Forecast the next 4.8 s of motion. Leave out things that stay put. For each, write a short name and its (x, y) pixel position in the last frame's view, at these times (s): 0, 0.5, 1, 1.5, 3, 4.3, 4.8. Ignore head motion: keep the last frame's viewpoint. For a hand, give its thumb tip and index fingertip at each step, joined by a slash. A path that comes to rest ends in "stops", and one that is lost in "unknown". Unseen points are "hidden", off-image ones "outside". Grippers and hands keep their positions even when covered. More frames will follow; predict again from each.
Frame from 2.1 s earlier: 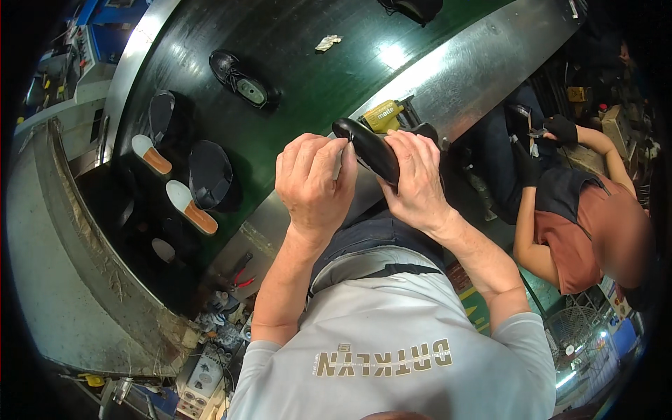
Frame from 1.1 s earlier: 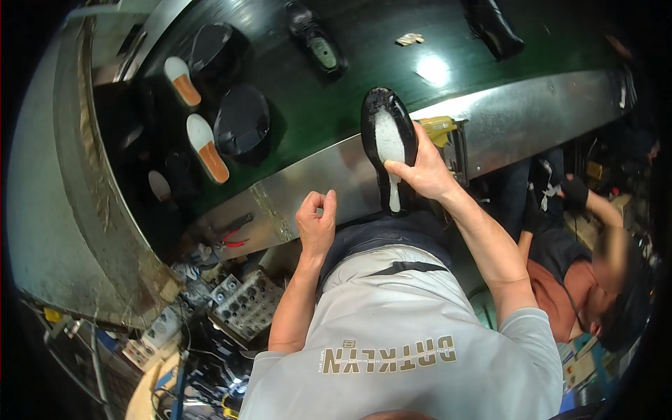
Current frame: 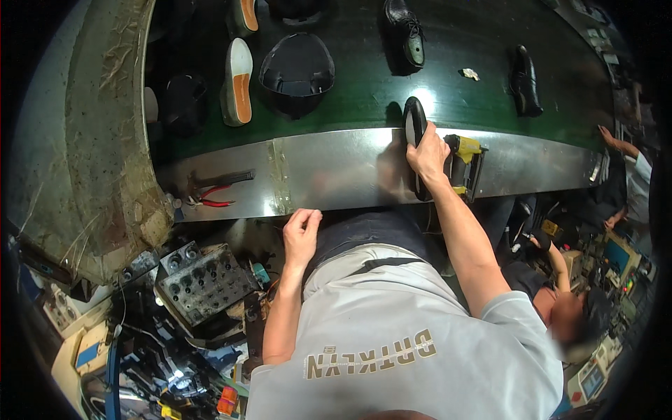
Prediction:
black leather shoe with white insole bottom: (417, 142) (423, 135) (423, 135) hidden (394, 113) outside outside
black laced leather shoe upper: (297, 72) (297, 72) (302, 108) (263, 199) (258, 214) (250, 216) (245, 269)
green shoe last with white and orange insole: (237, 83) (237, 83) (237, 83) (239, 84) (293, 102) stops
left hand: (318, 212)/(318, 216) (276, 216)/(287, 229) (256, 198)/(268, 204) (254, 227)/(260, 211) (233, 227)/(238, 217) (229, 243)/(229, 227) (239, 286)/(231, 273)
right hand: (415, 145)/(431, 123) (367, 133)/(382, 102) (287, 145)/(300, 136) (228, 71)/(245, 49) (386, 114)/(408, 91) outside (294, 68)/(307, 49)

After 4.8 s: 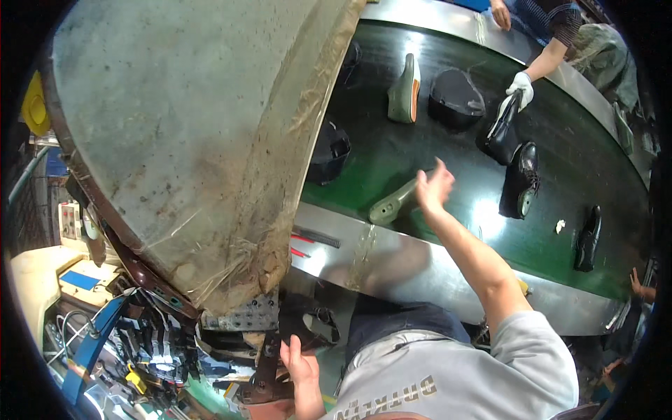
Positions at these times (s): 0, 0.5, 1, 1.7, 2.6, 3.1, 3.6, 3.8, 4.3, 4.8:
black laced leather shoe upper: (308, 323) (316, 328) (314, 318) (405, 267) (379, 278) (322, 346) (225, 391) (214, 387) (186, 368) (185, 366)
green shoe last with white and orange insole: (399, 199) (412, 196) (402, 190) (413, 254) (382, 281) (336, 347) (234, 392) (222, 388) (192, 370) (190, 368)
left hand: (294, 334)/(290, 319) (301, 342)/(298, 330) (303, 328)/(296, 315) (343, 293)/(349, 290) (331, 309)/(340, 300) (303, 347)/(317, 341) (219, 401)/(226, 396) (210, 404)/(212, 398) (185, 383)/(186, 378) (182, 380)/(184, 375)
right hand: (418, 169)/(433, 156) (434, 164)/(454, 165) (426, 168)/(430, 168) (473, 215)/(464, 209) (419, 221)/(411, 217) (297, 292)/(299, 294) (173, 361)/(181, 359) (185, 364)/(187, 357) (176, 358)/(178, 361) (174, 356)/(177, 358)

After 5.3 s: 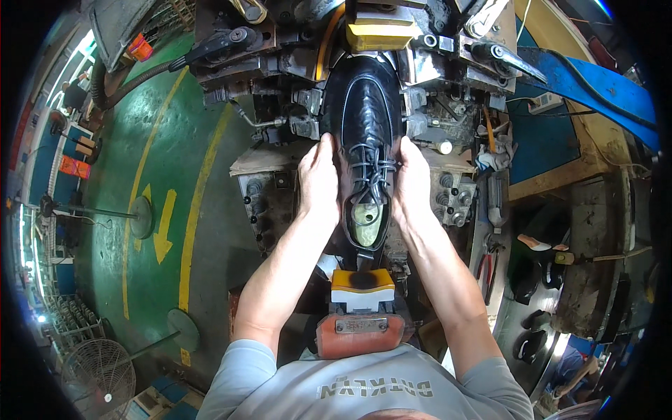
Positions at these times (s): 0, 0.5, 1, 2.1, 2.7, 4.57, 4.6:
left hand: (324, 135)/(344, 139) (319, 144)/(332, 142) (320, 167)/(348, 168) (248, 204)/(236, 190) (253, 215)/(239, 191) (319, 180)/(345, 176) (320, 180)/(345, 177)
right hand: (405, 137)/(393, 141) (400, 142)/(392, 145) (398, 149)/(369, 151) (458, 189)/(446, 190) (455, 218)/(442, 218) (405, 144)/(371, 147) (405, 144)/(372, 147)

